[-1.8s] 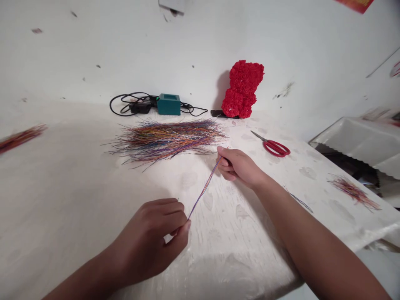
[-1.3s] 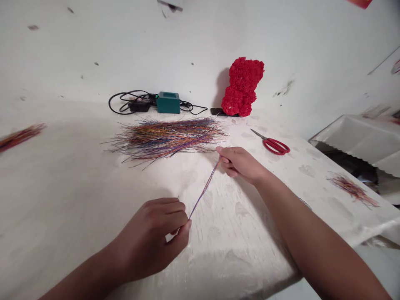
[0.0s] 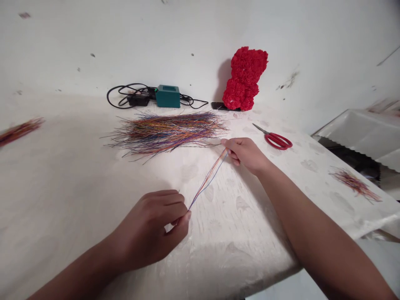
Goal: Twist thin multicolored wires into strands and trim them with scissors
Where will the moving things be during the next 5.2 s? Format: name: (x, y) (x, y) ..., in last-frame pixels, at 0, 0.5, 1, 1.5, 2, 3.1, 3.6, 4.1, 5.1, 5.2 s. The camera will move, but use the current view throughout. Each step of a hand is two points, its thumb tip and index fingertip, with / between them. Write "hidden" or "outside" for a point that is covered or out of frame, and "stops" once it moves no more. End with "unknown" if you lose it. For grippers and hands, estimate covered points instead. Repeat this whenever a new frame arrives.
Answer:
thin bunch of multicolored wires: (207, 181) (192, 161) (202, 168) (203, 168) (207, 173) (207, 180) stops
left hand: (185, 212)/(171, 229) (178, 200)/(167, 217) (184, 204)/(173, 221) (185, 205)/(171, 223) (187, 209)/(175, 225) (189, 214)/(174, 231) (188, 215)/(174, 232) (187, 214)/(173, 231) (186, 209)/(172, 227) (186, 210)/(172, 227)
right hand: (221, 141)/(234, 154) (230, 132)/(231, 149) (182, 183)/(200, 196) (193, 166)/(209, 184) (210, 145)/(221, 163) (214, 142)/(224, 158) (216, 142)/(228, 157) (217, 142)/(232, 153) (221, 141)/(234, 153) (222, 141)/(234, 153)

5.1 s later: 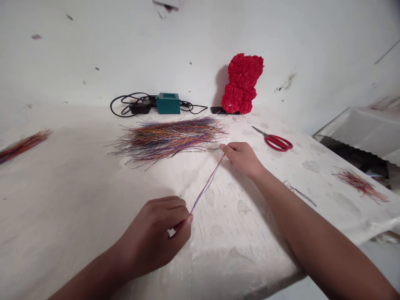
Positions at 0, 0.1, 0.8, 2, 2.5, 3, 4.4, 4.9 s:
thin bunch of multicolored wires: (208, 182) (208, 182) (203, 174) (205, 171) (206, 170) (205, 170) (209, 169) (208, 168)
left hand: (187, 215)/(174, 233) (187, 216)/(174, 233) (185, 211)/(170, 229) (188, 207)/(186, 218) (183, 208)/(192, 210) (185, 208)/(191, 211) (186, 204)/(184, 215) (186, 199)/(183, 213)
right hand: (221, 145)/(233, 157) (221, 145)/(234, 157) (234, 132)/(235, 150) (184, 200)/(204, 210) (186, 191)/(205, 207) (185, 193)/(204, 209) (184, 200)/(201, 215) (184, 196)/(201, 211)

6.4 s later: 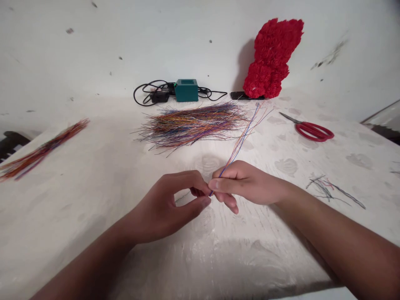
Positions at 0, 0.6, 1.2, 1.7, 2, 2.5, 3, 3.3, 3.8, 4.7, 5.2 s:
thin bunch of multicolored wires: (231, 159) (233, 156) (194, 161) (197, 181) (195, 194) (191, 193) (200, 187) (202, 182) (197, 178) (199, 183) (199, 184)
left hand: (209, 197)/(210, 200) (205, 193)/(199, 206) (178, 182)/(170, 198) (186, 189)/(179, 202) (179, 202)/(170, 214) (158, 202)/(150, 205) (200, 188)/(196, 188) (193, 184)/(193, 188) (179, 181)/(180, 186) (182, 185)/(187, 193) (189, 185)/(188, 191)
right hand: (209, 186)/(228, 204) (207, 181)/(223, 197) (232, 139)/(228, 155) (201, 193)/(192, 181) (201, 197)/(209, 197) (203, 195)/(208, 201) (204, 188)/(211, 195) (206, 186)/(211, 193) (209, 181)/(212, 189) (206, 186)/(213, 194) (206, 185)/(216, 196)

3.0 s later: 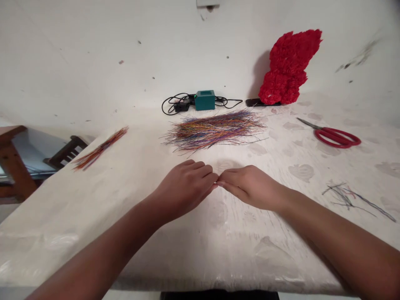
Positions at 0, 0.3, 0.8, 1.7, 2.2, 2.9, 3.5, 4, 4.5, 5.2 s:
left hand: (216, 183)/(212, 184) (210, 180)/(210, 184) (199, 177)/(199, 181) (201, 180)/(204, 187) (207, 181)/(205, 186) (206, 183)/(205, 191) (211, 182)/(208, 190) (215, 183)/(213, 186) stops

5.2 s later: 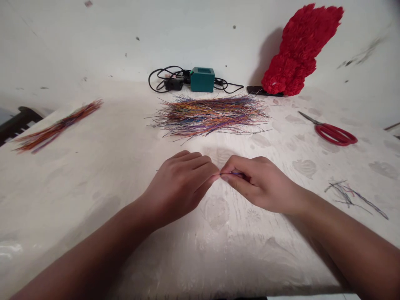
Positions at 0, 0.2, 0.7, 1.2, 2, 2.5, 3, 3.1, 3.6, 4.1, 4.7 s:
thin bunch of multicolored wires: (222, 173) (222, 173) (222, 172) (235, 145) (240, 142) (238, 147) (238, 150) (238, 149) (237, 151) (240, 154) (229, 173)
short piece of tie wire: hidden hidden hidden (209, 179) (230, 156) (236, 156) (234, 156) (234, 156) (238, 157) (239, 157) (230, 166)
left hand: (217, 176)/(214, 180) (217, 176)/(214, 180) (215, 174)/(213, 178) (206, 179)/(207, 176) (225, 163)/(226, 160) (239, 159)/(233, 158) (237, 159)/(231, 159) (236, 160)/(231, 160) (239, 164)/(235, 161) (236, 163)/(236, 167) (230, 159)/(225, 165)
right hand: (225, 177)/(226, 181) (225, 176)/(226, 181) (227, 174)/(228, 179) (241, 148)/(242, 152) (242, 143)/(244, 150) (241, 147)/(245, 154) (242, 148)/(242, 154) (241, 146)/(244, 156) (244, 148)/(247, 158) (247, 150)/(248, 161) (233, 169)/(240, 179)

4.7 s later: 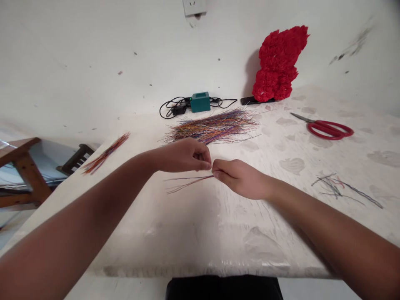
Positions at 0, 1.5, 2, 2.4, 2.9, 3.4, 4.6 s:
thin bunch of multicolored wires: (212, 175) (210, 192) (209, 175) (210, 163) (212, 192) (207, 181) (204, 195)
short piece of tie wire: (212, 170) (207, 186) (208, 174) (209, 169) (207, 190) (207, 182) (202, 191)
left hand: (210, 165)/(208, 170) (206, 182)/(199, 186) (204, 173)/(198, 179) (203, 177)/(205, 181) (204, 190)/(198, 195) (204, 181)/(200, 189) (200, 186)/(196, 191)
right hand: (215, 172)/(222, 179) (210, 189)/(219, 194) (210, 173)/(215, 179) (212, 161)/(217, 170) (213, 187)/(218, 194) (210, 178)/(214, 185) (206, 192)/(213, 198)

